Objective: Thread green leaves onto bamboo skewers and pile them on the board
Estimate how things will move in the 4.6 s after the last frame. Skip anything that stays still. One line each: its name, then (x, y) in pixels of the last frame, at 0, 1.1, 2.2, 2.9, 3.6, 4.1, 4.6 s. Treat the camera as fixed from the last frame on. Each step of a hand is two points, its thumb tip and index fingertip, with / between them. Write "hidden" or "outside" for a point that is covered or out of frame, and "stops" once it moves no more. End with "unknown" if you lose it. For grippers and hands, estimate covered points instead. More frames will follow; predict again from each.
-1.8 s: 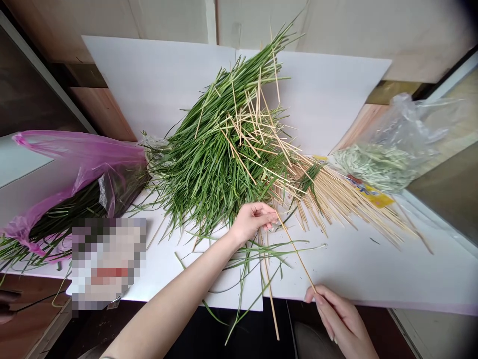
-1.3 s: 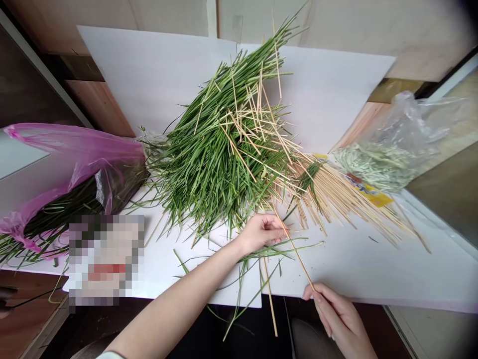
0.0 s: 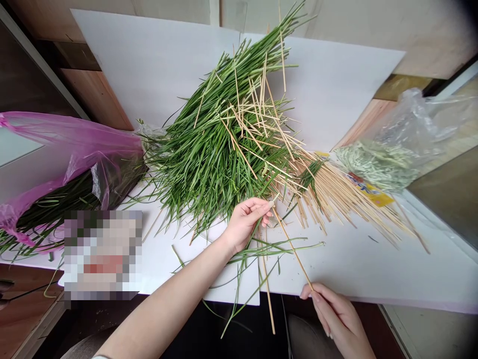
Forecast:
bamboo skewer: (297, 257) (298, 260) (298, 259) (299, 260) (341, 289) (371, 309) (370, 303)
green chive leaf: (250, 234) (251, 236) (254, 241) (257, 247) (295, 226) (314, 233) (315, 232)
curved green chive leaf: (213, 311) (213, 311) (213, 311) (213, 311) (183, 310) (210, 291) (171, 284)
left hand: (274, 206)/(271, 209) (275, 209)/(271, 210) (286, 229)/(279, 229) (291, 243)/(285, 239) (161, 280)/(183, 276) (172, 264)/(186, 261) (180, 239)/(187, 237)
right hand: (313, 290)/(302, 303) (312, 290)/(301, 302) (313, 290)/(301, 301) (312, 290)/(300, 300) (337, 288)/(324, 285) (366, 311)/(350, 304) (364, 309)/(349, 302)

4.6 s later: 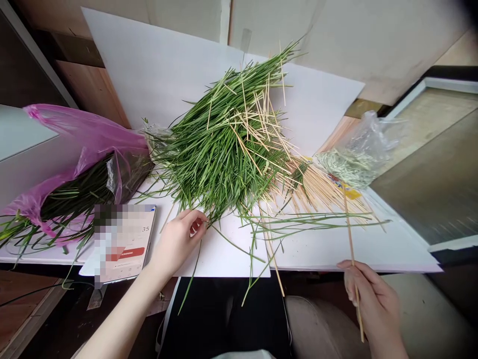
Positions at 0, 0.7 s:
bamboo skewer: (353, 261) (364, 244)
green chive leaf: (310, 215) (319, 206)
curved green chive leaf: (196, 263) (200, 254)
left hand: (202, 225)/(206, 223) (224, 307)/(241, 305)
right hand: (349, 266)/(338, 265) (358, 254)/(349, 255)

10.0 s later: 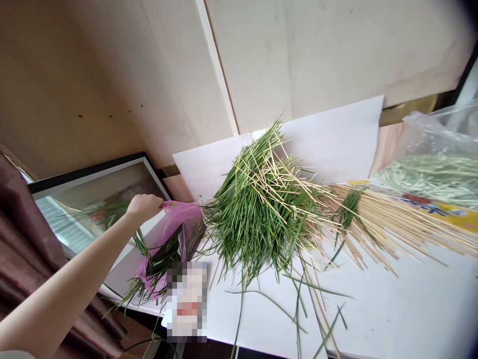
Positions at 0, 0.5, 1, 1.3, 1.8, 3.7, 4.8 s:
bunch of green chive leaves: (119, 209) (65, 160) (256, 237) (273, 269) (274, 270) (263, 270) (263, 270)
left hand: (163, 208)/(158, 210) (131, 164)/(125, 166) (298, 236)/(290, 234) (344, 274)/(340, 263) (331, 273)/(337, 268) (325, 254)/(328, 252) (327, 253)/(329, 252)

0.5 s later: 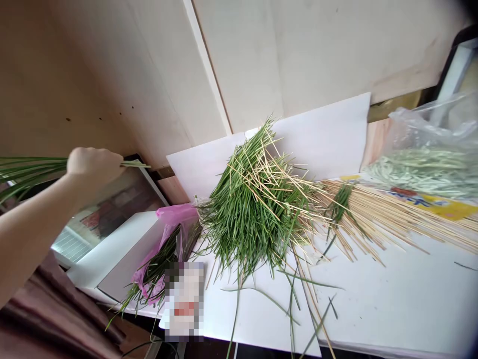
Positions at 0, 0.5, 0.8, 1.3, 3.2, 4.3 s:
bunch of green chive leaves: (52, 167) (249, 236) (267, 266) (268, 266) (257, 268) (257, 268)
left hand: (122, 168)/(115, 171) (290, 233)/(282, 231) (335, 267)/(331, 257) (323, 267)/(329, 262) (317, 249)/(320, 247) (318, 248)/(320, 247)

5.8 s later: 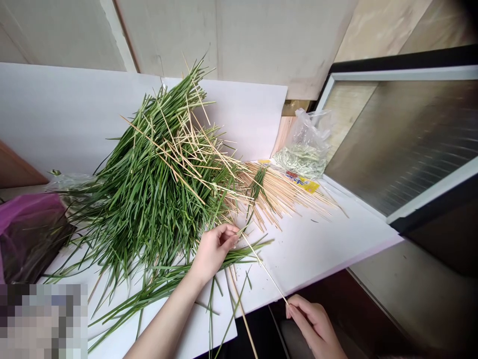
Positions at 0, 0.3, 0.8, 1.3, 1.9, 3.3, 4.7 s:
green chive leaf: (211, 286) (212, 286) (212, 286) (212, 286) (212, 287) (218, 289) (224, 282)
left hand: (240, 236)/(240, 235) (240, 236)/(240, 236) (239, 235)/(240, 235) (240, 235)/(240, 235) (240, 236)/(241, 237) (260, 266)/(262, 272) (240, 235)/(242, 237)

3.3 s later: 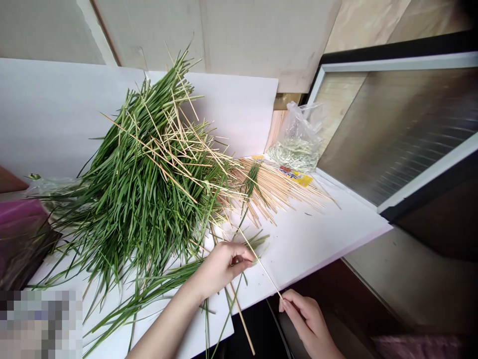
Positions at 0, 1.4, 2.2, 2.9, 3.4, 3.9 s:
green chive leaf: (213, 289) (220, 281) stops
left hand: (254, 263)/(257, 269) (233, 234)/(236, 235) stops

